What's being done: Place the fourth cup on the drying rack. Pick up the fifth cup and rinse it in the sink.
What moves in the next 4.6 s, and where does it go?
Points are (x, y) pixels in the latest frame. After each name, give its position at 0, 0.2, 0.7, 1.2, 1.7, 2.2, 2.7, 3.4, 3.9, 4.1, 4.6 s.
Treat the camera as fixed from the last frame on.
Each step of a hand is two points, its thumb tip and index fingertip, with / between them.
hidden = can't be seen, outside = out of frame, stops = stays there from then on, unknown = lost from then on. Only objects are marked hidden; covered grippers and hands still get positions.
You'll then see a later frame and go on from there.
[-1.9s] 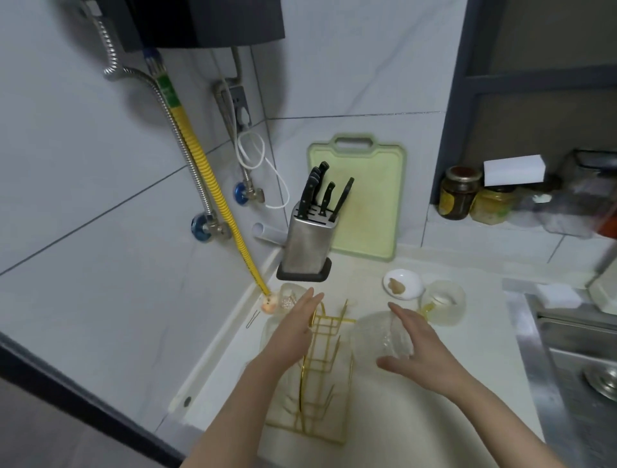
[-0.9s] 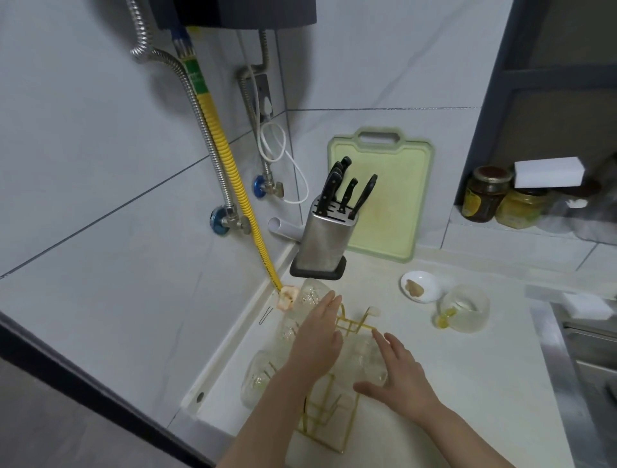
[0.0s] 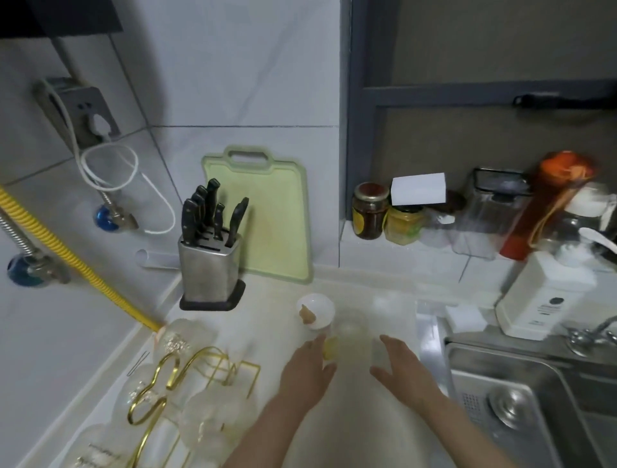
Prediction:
textured glass cup with yellow handle: (353, 343) (353, 343) (356, 338) (484, 445) outside outside outside outside outside outside outside
left hand: (336, 360)/(325, 326) (336, 351)/(325, 331) (337, 347)/(336, 348) (449, 457)/(456, 455) outside outside outside outside outside outside outside
right hand: (369, 362)/(380, 330) (362, 350)/(373, 315) (353, 357)/(369, 316) outside/(509, 421) outside outside outside outside outside outside outside

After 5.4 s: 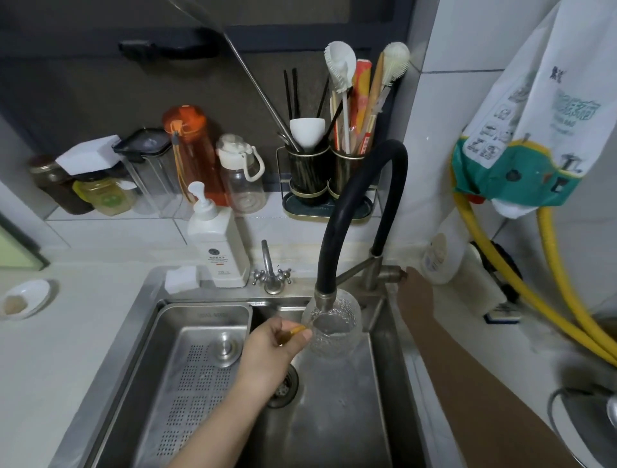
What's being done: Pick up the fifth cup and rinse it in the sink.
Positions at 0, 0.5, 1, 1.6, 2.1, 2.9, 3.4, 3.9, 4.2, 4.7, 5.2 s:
textured glass cup with yellow handle: (333, 323) (330, 328) (326, 335) (311, 347) (313, 355) (317, 351) (309, 341) (306, 350) (311, 346) (326, 340) (310, 330)
left hand: (309, 332)/(304, 334) (306, 338)/(300, 339) (302, 343)/(297, 345) (287, 345)/(282, 347) (290, 346)/(288, 346) (291, 348)/(291, 344) (285, 337)/(284, 331) (310, 353)/(291, 313) (312, 321)/(290, 289) (340, 333)/(323, 296) (310, 314)/(318, 298)
right hand: (401, 280)/(398, 279) (410, 281)/(405, 285) (412, 276)/(406, 277) (306, 377)/(311, 332) (285, 360)/(294, 336) (294, 372)/(306, 333) (285, 362)/(299, 326) (306, 347)/(316, 335) (328, 340)/(316, 346) (337, 315)/(327, 323) (306, 326)/(298, 327)

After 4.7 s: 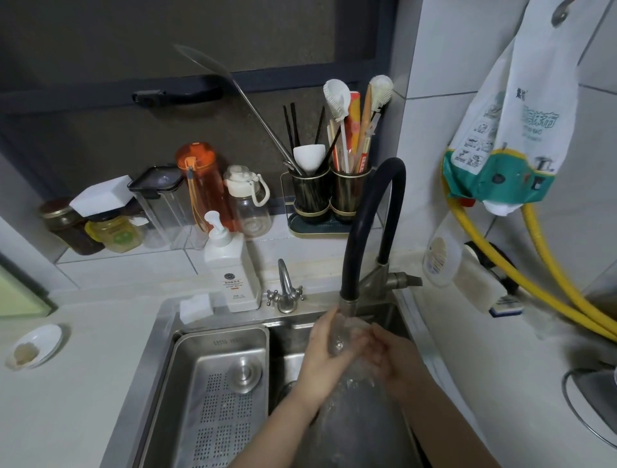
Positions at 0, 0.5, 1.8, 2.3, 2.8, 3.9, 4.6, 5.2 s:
textured glass cup with yellow handle: (352, 345) (336, 338) (328, 357) (330, 347) (332, 345) (326, 345) (339, 345) (338, 352)
left hand: (366, 336)/(342, 305) (334, 323)/(339, 306) (328, 322)/(329, 325) (319, 307)/(329, 320) (337, 340)/(316, 310) (312, 316)/(327, 333) (346, 383)/(331, 307) (353, 388)/(338, 321)
right hand: (359, 321)/(351, 329) (332, 334)/(324, 336) (324, 340)/(314, 353) (325, 319)/(306, 331) (334, 321)/(321, 332) (314, 382)/(299, 344) (337, 369)/(330, 367) (327, 351)/(333, 357)

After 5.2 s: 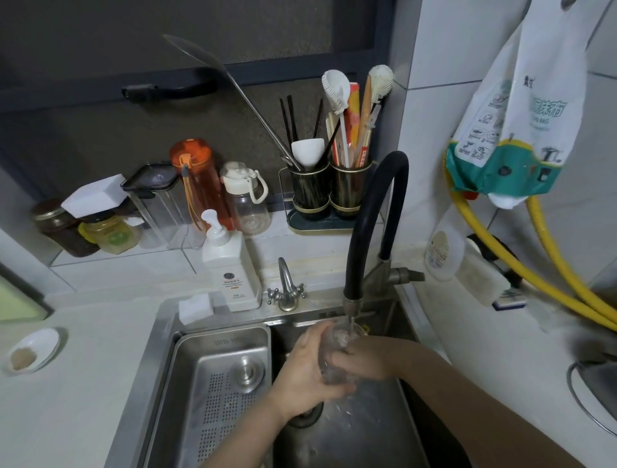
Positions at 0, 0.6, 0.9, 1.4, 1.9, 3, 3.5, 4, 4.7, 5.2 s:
textured glass cup with yellow handle: (342, 351) (340, 347) (337, 347) (333, 350) (344, 346) (351, 341) (364, 330) (359, 328) (353, 382) (346, 434)
left hand: (359, 388)/(342, 320) (355, 382)/(336, 316) (352, 379)/(329, 313) (345, 357)/(327, 312) (351, 325)/(330, 308) (337, 342)/(331, 350) (331, 334)/(331, 339) (326, 337)/(325, 340) (329, 381)/(315, 358) (323, 406)/(333, 400)
right hand: (331, 351)/(337, 356) (320, 357)/(322, 361) (326, 351)/(312, 333) (347, 344)/(338, 340) (366, 320)/(346, 349) (349, 328)/(346, 337) (407, 296)/(402, 280) (394, 298)/(395, 285) (344, 412)/(358, 366) (339, 448)/(356, 402)

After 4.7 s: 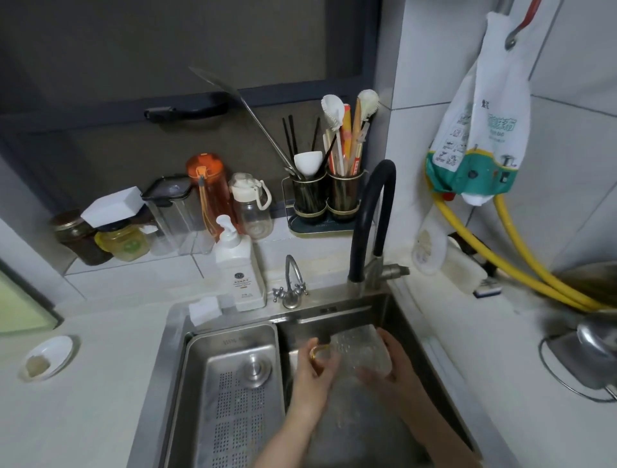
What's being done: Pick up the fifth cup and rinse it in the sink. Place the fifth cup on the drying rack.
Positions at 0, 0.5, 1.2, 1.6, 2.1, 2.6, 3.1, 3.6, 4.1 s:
textured glass cup with yellow handle: (360, 353) (356, 395) (372, 383) (380, 394) (334, 387) outside outside outside outside
left hand: (338, 356)/(324, 339) (336, 375)/(343, 370) (344, 355)/(364, 371) (359, 381)/(351, 360) (314, 388)/(289, 365) outside outside outside outside
right hand: (355, 373)/(364, 337) (352, 406)/(364, 367) (360, 377)/(374, 349) (374, 391)/(377, 378) (329, 393)/(349, 353) outside outside outside outside

